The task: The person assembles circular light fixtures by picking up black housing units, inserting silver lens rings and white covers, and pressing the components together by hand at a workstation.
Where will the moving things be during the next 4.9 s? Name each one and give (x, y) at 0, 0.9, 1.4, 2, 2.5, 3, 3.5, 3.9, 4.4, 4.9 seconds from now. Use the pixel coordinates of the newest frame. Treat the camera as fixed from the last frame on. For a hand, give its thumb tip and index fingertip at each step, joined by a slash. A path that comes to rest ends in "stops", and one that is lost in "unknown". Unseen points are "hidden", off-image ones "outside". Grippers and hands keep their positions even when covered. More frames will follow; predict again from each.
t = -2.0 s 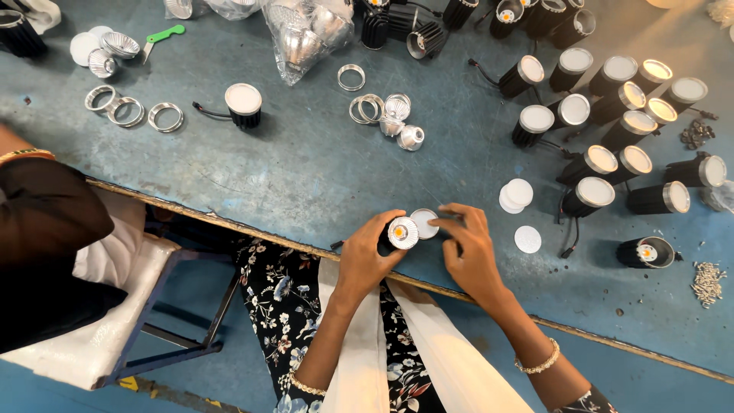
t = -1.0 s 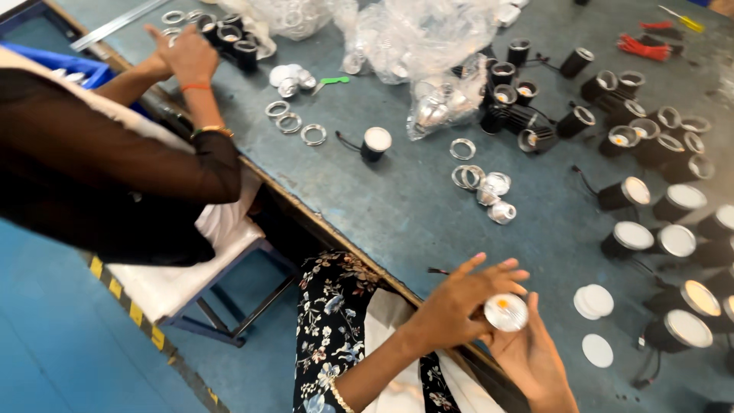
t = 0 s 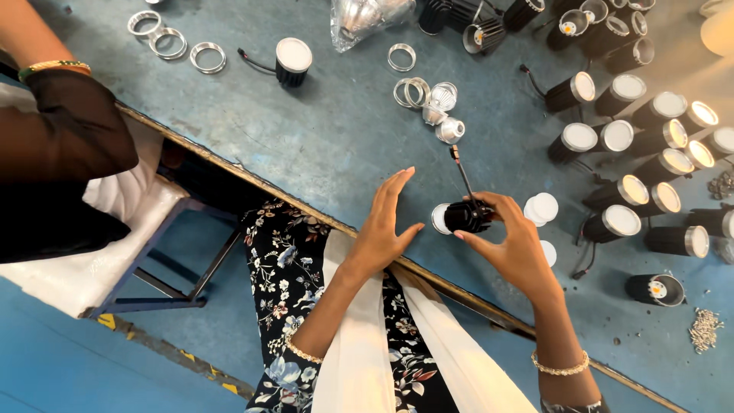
black ribbed light housing with cable: (466, 217) (456, 213) (456, 214) (410, 231) (415, 231) (405, 234) (404, 234) (405, 231) (396, 222) (396, 211)
silver lens ring with white cover: (442, 218) (442, 218) (442, 218) (393, 229) hidden hidden hidden hidden hidden hidden
left hand: (421, 228)/(410, 170) (416, 217)/(405, 165) (415, 217)/(407, 171) (391, 192)/(428, 193) (391, 201)/(416, 191) (389, 201)/(416, 203) (384, 199)/(416, 204) (382, 201)/(409, 199) (373, 194)/(399, 181) (378, 184)/(398, 167)
right hand: (457, 235)/(472, 196) (445, 234)/(458, 195) (444, 236)/(460, 195) (403, 261)/(410, 209) (404, 241)/(415, 224) (395, 255)/(407, 213) (394, 250)/(409, 218) (401, 233)/(399, 222) (389, 234)/(393, 212) (417, 202)/(380, 221)

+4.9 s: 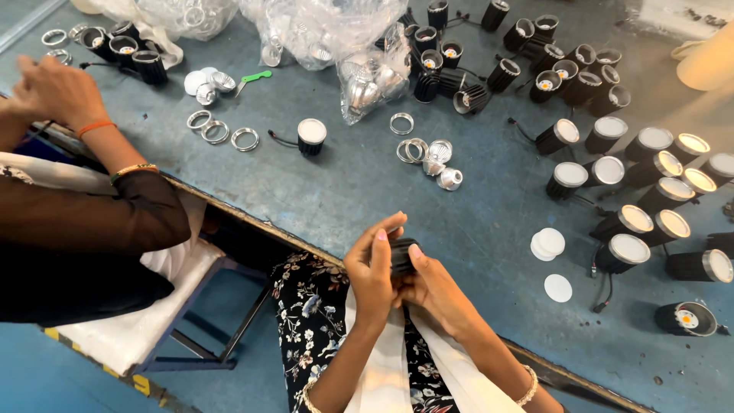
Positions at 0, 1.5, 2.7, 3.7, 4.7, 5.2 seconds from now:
black ribbed light housing with cable: (400, 258) (395, 263) (383, 269) (387, 273) (400, 259) (431, 280)
silver lens ring with white cover: hidden (373, 260) hidden hidden (401, 246) (426, 264)
left hand: (382, 234)/(399, 219) (365, 236)/(392, 233) (359, 244)/(374, 234) (368, 244)/(380, 245) (428, 268)/(424, 252) (444, 308)/(432, 302)
right hand: (418, 248)/(388, 268) (387, 286)/(393, 245) (403, 276)/(389, 253) (393, 274)/(389, 257) (421, 257)/(421, 280) (425, 267)/(428, 264)

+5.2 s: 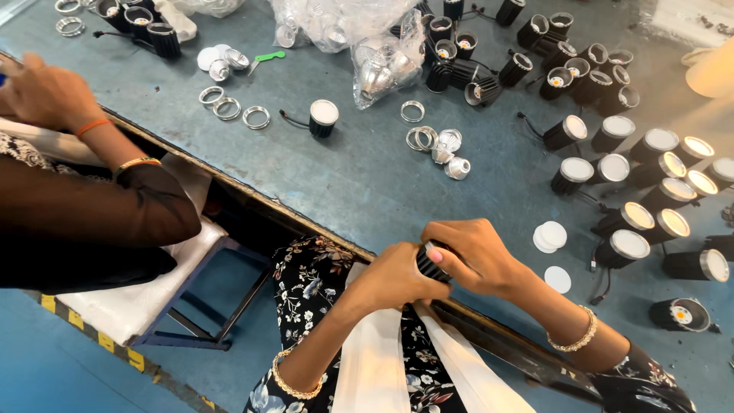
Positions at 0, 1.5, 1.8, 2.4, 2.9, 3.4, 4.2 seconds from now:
black ribbed light housing with cable: (434, 264) (443, 280) (440, 260) (437, 253) (434, 237) (436, 270) (434, 240)
silver lens ring with white cover: (429, 249) (458, 278) (447, 252) (442, 243) (442, 230) (445, 263) (442, 232)
left hand: (445, 292)/(433, 285) (455, 311)/(438, 298) (452, 279)/(435, 255) (447, 267)/(426, 250) (435, 260)/(418, 235) (446, 303)/(428, 288) (443, 263)/(428, 247)
right hand: (429, 250)/(431, 248) (456, 293)/(432, 257) (440, 254)/(440, 237) (440, 239)/(435, 232) (462, 221)/(428, 215) (447, 272)/(433, 243) (478, 208)/(433, 201)

